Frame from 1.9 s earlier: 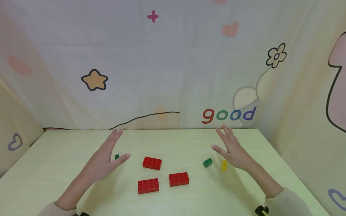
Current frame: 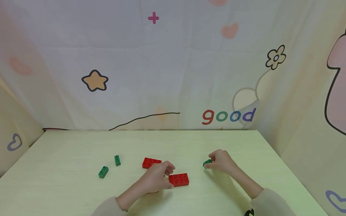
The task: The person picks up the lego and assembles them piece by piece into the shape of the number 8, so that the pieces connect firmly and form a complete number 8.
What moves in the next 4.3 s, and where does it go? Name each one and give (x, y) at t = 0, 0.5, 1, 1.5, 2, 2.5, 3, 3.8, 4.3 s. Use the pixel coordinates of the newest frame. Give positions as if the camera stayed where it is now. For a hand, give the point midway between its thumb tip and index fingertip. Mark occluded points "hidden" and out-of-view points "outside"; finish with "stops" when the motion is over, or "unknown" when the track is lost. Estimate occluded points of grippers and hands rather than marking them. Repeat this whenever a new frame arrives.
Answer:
green narrow lego brick: (207, 163) (207, 162) (205, 161) (196, 165) (182, 174) (176, 176) (173, 177) stops
right hand: (208, 161) (206, 162) (204, 157) (196, 161) (182, 169) (176, 172) (173, 173) stops

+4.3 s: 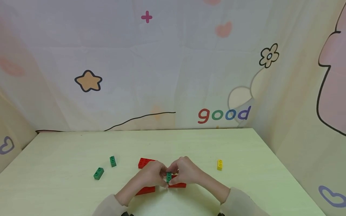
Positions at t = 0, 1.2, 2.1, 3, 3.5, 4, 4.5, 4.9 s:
yellow narrow lego brick: (220, 164) hidden (220, 164) (219, 164) (211, 165) (193, 170) (184, 175) (183, 176)
right hand: (170, 174) (199, 159) (218, 159) (218, 160) (209, 160) (193, 166) (184, 170) (183, 171)

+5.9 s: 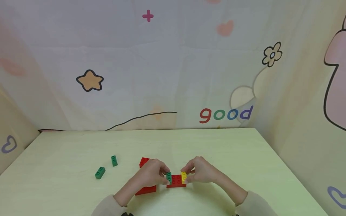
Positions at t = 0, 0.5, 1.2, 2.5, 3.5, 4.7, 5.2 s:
red wide lego brick: (146, 190) (146, 190) (146, 190) (145, 187) (146, 177) (172, 173) (173, 174)
green narrow lego brick: (169, 178) (169, 178) (169, 178) (169, 178) (165, 178) (165, 184) (165, 184)
left hand: (172, 174) (172, 174) (162, 173) (144, 183) (145, 174) (170, 169) (170, 169)

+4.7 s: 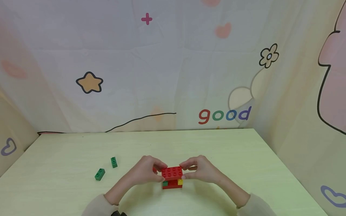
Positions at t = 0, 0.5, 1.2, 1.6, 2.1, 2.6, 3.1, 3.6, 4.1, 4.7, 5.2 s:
left hand: (169, 169) (170, 170) (168, 170) (168, 171) (168, 172) (166, 171) (150, 165) (132, 157) (124, 153) (122, 156) (122, 157)

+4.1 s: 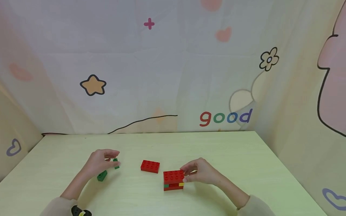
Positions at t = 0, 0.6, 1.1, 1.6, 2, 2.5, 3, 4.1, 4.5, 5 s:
green narrow lego brick: (116, 163) (116, 163) (116, 163) (121, 160) (132, 162) (153, 165) (172, 170) (182, 171) stops
left hand: (126, 154) (124, 158) (123, 158) (128, 156) (139, 157) (158, 161) (176, 165) (186, 167) stops

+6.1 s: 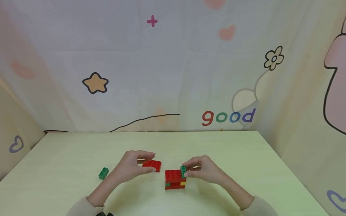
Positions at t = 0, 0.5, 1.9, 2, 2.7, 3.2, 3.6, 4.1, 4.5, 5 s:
green narrow lego brick: (104, 173) (104, 173) (104, 173) (104, 173) (104, 173) (109, 174) (122, 172) (141, 171) (159, 170) (163, 171)
left hand: (159, 159) (133, 157) (111, 168) (111, 168) (112, 168) (116, 170) (128, 168) (146, 167) (162, 167) (167, 167)

